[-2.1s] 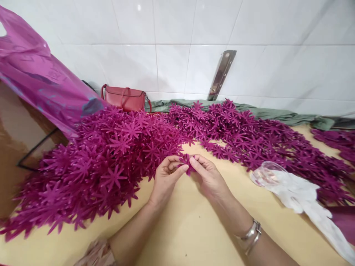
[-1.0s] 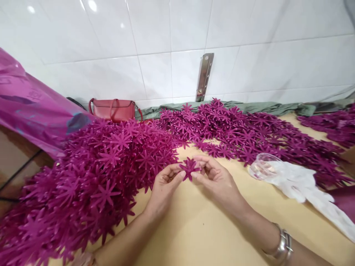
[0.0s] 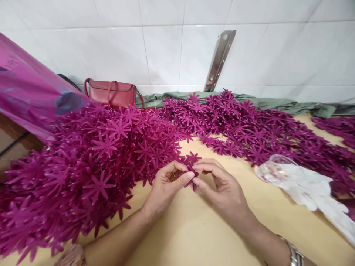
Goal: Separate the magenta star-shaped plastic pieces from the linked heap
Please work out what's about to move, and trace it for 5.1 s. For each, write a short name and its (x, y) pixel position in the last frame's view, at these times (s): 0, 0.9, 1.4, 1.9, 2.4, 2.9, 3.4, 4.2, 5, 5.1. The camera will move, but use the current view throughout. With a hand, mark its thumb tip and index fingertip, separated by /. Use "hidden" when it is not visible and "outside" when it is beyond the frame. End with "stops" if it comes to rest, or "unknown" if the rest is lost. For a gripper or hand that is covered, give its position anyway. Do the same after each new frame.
magenta star-shaped plastic piece stack: (192, 176) (200, 172) (196, 173) (194, 171) (193, 171) (207, 162) (211, 162) (193, 173) (195, 171) (198, 170)
magenta star-shaped plastic piece: hidden hidden hidden hidden hidden (190, 164) (175, 165) (183, 185) (187, 188) (187, 188)
left hand: (193, 172)/(189, 177) (196, 172)/(196, 166) (195, 172)/(195, 175) (192, 167)/(190, 175) (193, 168)/(190, 176) (184, 163)/(180, 168) (174, 159)/(173, 156) (193, 170)/(191, 172) (199, 171)/(194, 174) (199, 170)/(194, 174)
right hand: (194, 177)/(193, 169) (204, 164)/(202, 160) (199, 171)/(197, 170) (202, 168)/(199, 175) (198, 169)/(195, 174) (210, 161)/(208, 166) (213, 158)/(211, 162) (202, 172)/(195, 173) (201, 167)/(199, 170) (204, 164)/(201, 168)

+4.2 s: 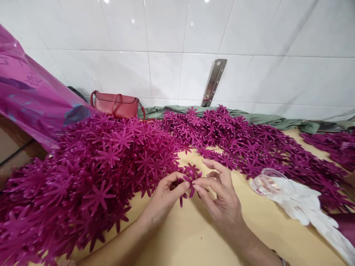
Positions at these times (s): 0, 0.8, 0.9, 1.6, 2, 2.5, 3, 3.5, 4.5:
magenta star-shaped plastic piece stack: (191, 185) (193, 183) (196, 182) (208, 164) (212, 171) (190, 185) (213, 185) (197, 190) (193, 185)
magenta star-shaped plastic piece: (182, 197) (185, 200) (185, 200) (176, 192) (175, 192) (169, 188) (177, 198) (185, 214) (186, 208)
magenta star-shaped plastic piece: hidden hidden hidden (186, 173) (184, 174) (173, 167) (185, 178) hidden hidden
left hand: (191, 181)/(189, 184) (196, 182)/(192, 185) (196, 182)/(192, 185) (184, 176)/(176, 177) (181, 176)/(175, 177) (170, 170)/(165, 172) (184, 178)/(179, 179) (197, 192)/(190, 194) (194, 187)/(189, 187)
right hand: (199, 184)/(193, 184) (199, 178)/(197, 182) (201, 176)/(199, 180) (218, 164)/(215, 165) (212, 169)/(213, 172) (193, 189)/(193, 187) (210, 175)/(209, 189) (208, 176)/(203, 183) (196, 185)/(197, 177)

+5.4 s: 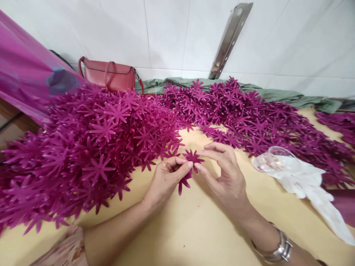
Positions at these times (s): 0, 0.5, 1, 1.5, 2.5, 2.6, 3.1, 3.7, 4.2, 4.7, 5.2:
magenta star-shaped plastic piece stack: (192, 159) (195, 159) (211, 150) (220, 158) (230, 150) (222, 155) (203, 164) (193, 159) (204, 159) (210, 155) (214, 157)
magenta star-shaped plastic piece: (184, 181) (184, 182) (183, 179) (183, 177) (186, 169) (187, 173) (188, 180) (185, 178) (183, 180) (179, 170) (183, 175)
magenta star-shaped plastic piece: hidden hidden (193, 159) (193, 159) (207, 161) (207, 161) hidden hidden hidden hidden hidden
magenta star-shaped plastic piece: hidden hidden hidden hidden hidden hidden hidden hidden (194, 163) (185, 150) (193, 157)
left hand: (196, 161)/(192, 168) (198, 166)/(190, 170) (194, 161)/(187, 166) (192, 158)/(189, 158) (190, 165)/(191, 153) (191, 164)/(193, 156) (200, 165)/(196, 168) (195, 161)/(193, 166) (194, 159)/(188, 166) (182, 150)/(178, 157) (188, 155)/(184, 161)
right hand: (197, 163)/(198, 152) (212, 149)/(207, 152) (214, 149)/(215, 149) (226, 143)/(211, 139) (221, 152)/(221, 136) (219, 159)/(216, 140) (211, 158)/(201, 141) (198, 162)/(198, 160) (207, 153)/(207, 158) (218, 145)/(213, 142) (206, 152)/(211, 157)

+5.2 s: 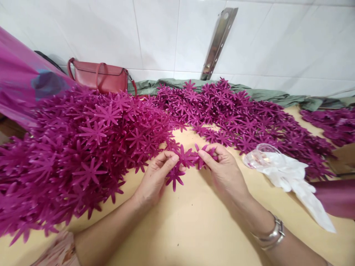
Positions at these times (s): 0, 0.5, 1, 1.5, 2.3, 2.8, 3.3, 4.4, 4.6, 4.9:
magenta star-shaped plastic piece stack: (205, 157) (198, 157) (207, 157) (207, 154) (212, 151) (205, 161) (187, 157) (185, 161) (186, 163) (204, 147)
magenta star-shaped plastic piece: (175, 175) (173, 174) (171, 171) (170, 169) (173, 173) (167, 168) (165, 171) (174, 176) (174, 178) (171, 173)
magenta star-shaped plastic piece: (185, 157) (183, 157) (179, 153) (175, 150) (185, 157) (178, 153) (173, 149) hidden hidden hidden
left hand: (180, 156)/(177, 162) (179, 155)/(175, 162) (175, 152)/(171, 159) (171, 149)/(168, 156) (177, 153)/(172, 162) (171, 148)/(167, 157) (166, 147)/(165, 152) (184, 162)/(184, 166) (186, 162)/(181, 168) (175, 153)/(174, 154)
right hand: (197, 152)/(202, 156) (197, 151)/(197, 162) (205, 146)/(207, 160) (208, 145)/(202, 139) (209, 142)/(208, 157) (210, 147)/(206, 149) (188, 163)/(183, 144) (188, 164)/(189, 164) (188, 163)/(193, 168) (210, 146)/(205, 156)

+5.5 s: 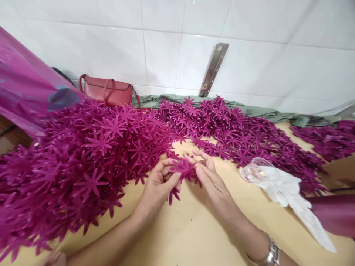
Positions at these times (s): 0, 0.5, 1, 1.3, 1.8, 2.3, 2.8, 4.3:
magenta star-shaped plastic piece stack: (187, 169) (195, 169) (197, 175) (179, 172) (186, 175) (204, 162) (190, 171) (178, 168)
magenta star-shaped plastic piece: (174, 193) (171, 187) (158, 166) (163, 161) hidden hidden hidden hidden
left hand: (184, 168)/(176, 163) (178, 166)/(174, 166) (163, 162)/(152, 143) (172, 162)/(157, 142) (189, 175)/(182, 168) (184, 170)/(180, 167) (185, 177)/(187, 164) (181, 169)/(173, 174)
right hand: (198, 166)/(186, 159) (193, 167)/(196, 171) (199, 175)/(195, 157) (199, 166)/(194, 154) (185, 180)/(187, 162) (206, 160)/(208, 161) (190, 172)/(189, 171) (195, 171)/(192, 159)

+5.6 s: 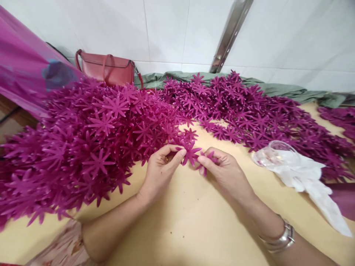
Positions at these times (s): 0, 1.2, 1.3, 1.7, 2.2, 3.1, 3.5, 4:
magenta star-shaped plastic piece stack: (191, 154) (201, 155) (201, 155) (200, 161) (196, 161) (209, 150) (201, 153) (193, 156)
magenta star-shaped plastic piece: hidden hidden hidden hidden hidden (193, 157) (179, 153) hidden
left hand: (187, 151)/(185, 154) (192, 154)/(195, 164) (190, 153)/(192, 162) (179, 147)/(172, 129) (200, 161)/(191, 158) (196, 161)/(194, 150) (190, 157)/(185, 136) (180, 149)/(183, 147)
right hand: (197, 155)/(199, 163) (200, 152)/(199, 163) (205, 149)/(201, 160) (207, 147)/(204, 136) (204, 159)/(199, 143) (211, 146)/(212, 150) (202, 150)/(201, 152) (198, 153)/(202, 166)

